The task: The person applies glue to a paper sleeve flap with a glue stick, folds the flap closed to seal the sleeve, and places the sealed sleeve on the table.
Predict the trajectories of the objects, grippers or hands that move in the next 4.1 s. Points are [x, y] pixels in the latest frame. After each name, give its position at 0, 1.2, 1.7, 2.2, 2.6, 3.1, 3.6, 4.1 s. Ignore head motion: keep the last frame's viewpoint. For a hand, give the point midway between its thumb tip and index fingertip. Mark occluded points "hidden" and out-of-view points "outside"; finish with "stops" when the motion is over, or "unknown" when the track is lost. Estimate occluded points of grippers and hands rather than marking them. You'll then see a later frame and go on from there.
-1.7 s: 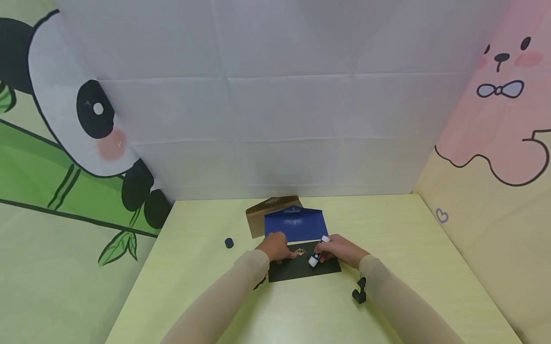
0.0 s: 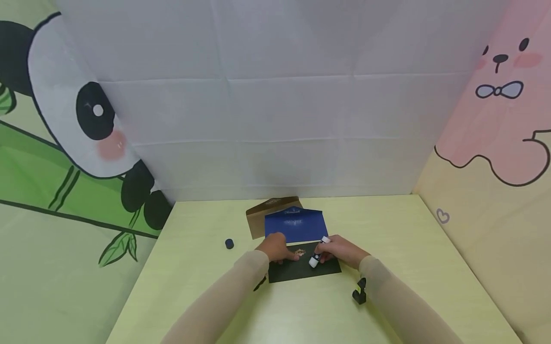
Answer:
white and dark glue stick: [319, 251] [323, 256] [324, 268] [325, 280] [325, 274] [329, 239] [322, 234] [310, 228]
black envelope with gold emblem: [304, 262] [306, 266] [305, 277] [305, 288] stops
blue envelope: [295, 226] [295, 226] [295, 226] [295, 226] [295, 226] [298, 231] [301, 244] [301, 246]
left hand: [285, 257] [284, 261] [284, 272] [282, 283] [286, 265] [283, 250] [283, 261] [282, 248]
right hand: [307, 252] [311, 257] [311, 269] [312, 281] [312, 273] [316, 240] [312, 237] [299, 234]

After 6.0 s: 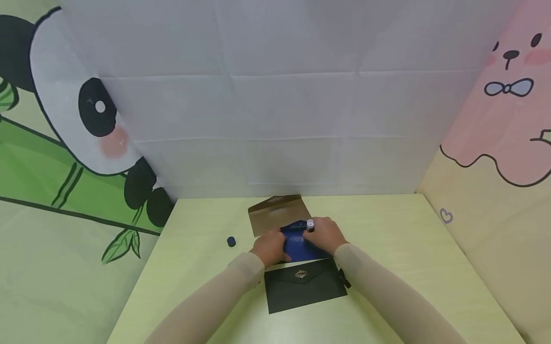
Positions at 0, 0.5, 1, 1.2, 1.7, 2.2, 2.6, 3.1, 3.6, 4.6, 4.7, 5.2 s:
white and dark glue stick: [310, 226] [313, 221] [302, 226] [301, 226] [304, 226] [311, 225] [314, 222] [304, 224] [299, 228] [309, 226] [309, 226] [306, 222]
right hand: [301, 233] [303, 229] [291, 233] [290, 233] [295, 233] [303, 232] [304, 229] [293, 231] [288, 234] [300, 233] [300, 233] [295, 230]

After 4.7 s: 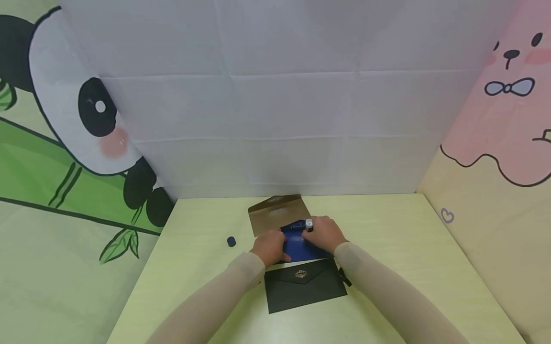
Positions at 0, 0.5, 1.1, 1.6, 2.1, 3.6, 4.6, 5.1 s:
white and dark glue stick: [309, 226] [306, 222] [302, 227] [312, 226] [317, 223] [328, 245] stops
left hand: [280, 252] [280, 252] [280, 252] [281, 251] [281, 251] [292, 220] [295, 240] [291, 241]
right hand: [300, 233] [295, 230] [291, 233] [301, 233] [307, 230] [317, 244] stops

